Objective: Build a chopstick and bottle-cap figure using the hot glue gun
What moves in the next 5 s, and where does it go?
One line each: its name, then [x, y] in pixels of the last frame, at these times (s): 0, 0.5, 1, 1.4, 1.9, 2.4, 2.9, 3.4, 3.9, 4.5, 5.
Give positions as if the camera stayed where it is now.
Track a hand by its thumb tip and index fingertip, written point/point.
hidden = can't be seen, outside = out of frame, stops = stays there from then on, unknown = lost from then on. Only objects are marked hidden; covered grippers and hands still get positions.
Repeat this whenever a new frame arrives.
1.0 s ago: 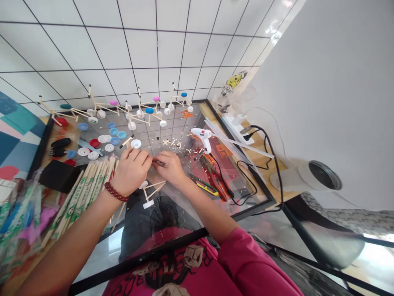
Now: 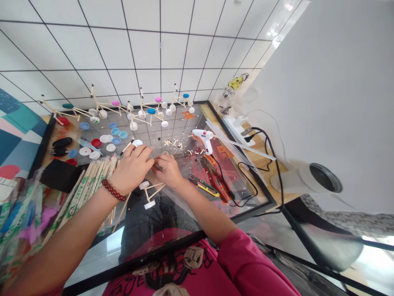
white hot glue gun: [204, 136] [204, 136] [204, 137] [201, 139] [188, 152] [172, 168] stops
left hand: [146, 162]/[150, 165] [133, 167]/[141, 161] [89, 177]/[86, 166] [76, 178]/[72, 172] [73, 179]/[66, 171] [76, 179]/[66, 170] [76, 180]/[69, 172] [75, 180]/[67, 172] [73, 180]/[68, 173] stops
right hand: [150, 166]/[149, 168] [152, 168]/[151, 165] [202, 147]/[208, 142] [195, 146]/[197, 143] unknown

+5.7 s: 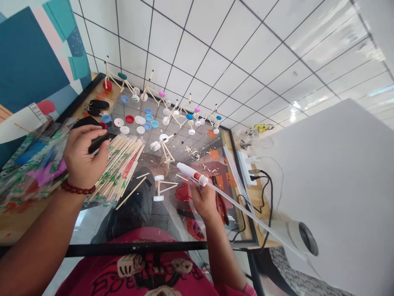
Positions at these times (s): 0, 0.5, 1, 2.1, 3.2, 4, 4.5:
white hot glue gun: [193, 175] [194, 175] [196, 173] [227, 155] stops
right hand: [191, 181]/[190, 177] [193, 181]/[191, 178] [192, 179]/[192, 174] [221, 155]/[223, 153] [149, 234]/[153, 223] [283, 283]/outside [257, 274]/[258, 264]

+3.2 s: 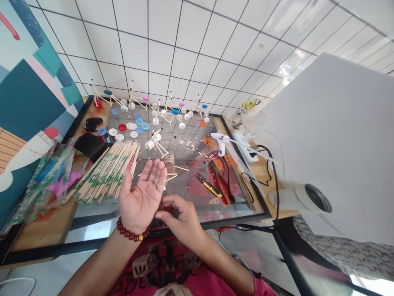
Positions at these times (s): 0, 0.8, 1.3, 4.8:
left hand: [129, 172]/[145, 159] [22, 241]/[72, 212] [95, 233]/[89, 221] [129, 164]/[130, 164]
right hand: [152, 216]/[155, 209] [283, 236]/[289, 260] [269, 242]/[269, 233] [185, 168]/[183, 170]

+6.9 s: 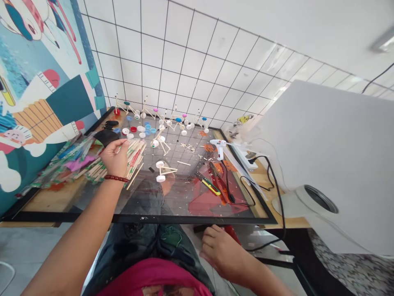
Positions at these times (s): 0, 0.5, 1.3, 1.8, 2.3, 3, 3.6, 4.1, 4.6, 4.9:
short chopstick piece: hidden hidden hidden hidden [140, 157] [143, 158] [143, 158] [143, 158] [137, 160] [131, 161]
thin short wooden stick: [183, 164] [183, 164] [183, 164] [183, 164] [183, 164] [183, 164] [188, 157] [185, 159] [186, 165] [186, 165]
right hand: [201, 242]/[209, 251] [209, 264]/[207, 281] [206, 283]/[209, 273] [185, 191]/[186, 193] [183, 170]/[182, 172] [208, 177]/[205, 179] [191, 161]/[187, 159] [188, 162]/[184, 161] [191, 160]/[187, 157] [170, 169]/[164, 169]

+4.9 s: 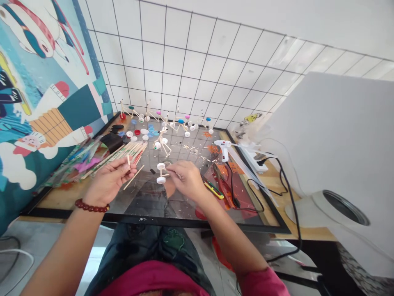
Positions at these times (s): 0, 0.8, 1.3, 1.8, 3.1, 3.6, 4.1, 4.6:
red-handled pliers: [223, 184] [223, 184] [223, 184] [223, 184] [223, 184] [223, 184] [219, 177] [234, 179]
short chopstick piece: [129, 162] [157, 190] hidden hidden [175, 237] [175, 228] [166, 202] [164, 199]
bare wooden chopstick length: hidden hidden hidden hidden [180, 222] [180, 209] [164, 187] [163, 183]
left hand: [133, 165]/[131, 160] [157, 194]/[153, 185] [129, 164]/[129, 170] unknown
right hand: [169, 171]/[163, 171] [162, 185]/[164, 190] [202, 202]/[204, 216] [200, 204]/[200, 216] [186, 196]/[183, 198] [174, 214]/[177, 221] [225, 185]/[225, 183] [229, 167]/[228, 174]

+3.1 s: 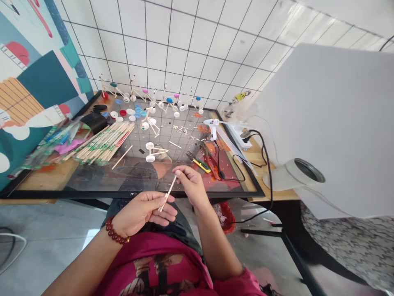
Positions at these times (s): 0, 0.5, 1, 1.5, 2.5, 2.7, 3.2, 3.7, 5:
red-handled pliers: [211, 160] [211, 160] [207, 153] [220, 154] [182, 175] [182, 181] [182, 186] [181, 174] [189, 160]
short chopstick piece: [164, 203] [164, 196] [152, 173] [152, 173] [149, 179] [152, 181] [160, 181] hidden hidden
bare wooden chopstick length: [169, 192] [169, 180] [151, 161] [151, 159] [148, 166] [155, 167] [162, 179] [163, 165] hidden
left hand: [171, 197]/[173, 201] [175, 193]/[172, 197] [159, 173]/[158, 173] [158, 173]/[158, 173] [155, 173]/[155, 175] [162, 176]/[161, 179] [172, 179]/[167, 185] [171, 169]/[164, 180] [182, 150]/[183, 152]
right hand: [173, 170]/[172, 172] [163, 184]/[166, 192] [212, 160]/[212, 159] [215, 144]/[215, 150] [200, 204]/[188, 191] [202, 208]/[181, 197] [200, 209]/[178, 200] [198, 196]/[181, 189] [195, 171]/[194, 168]

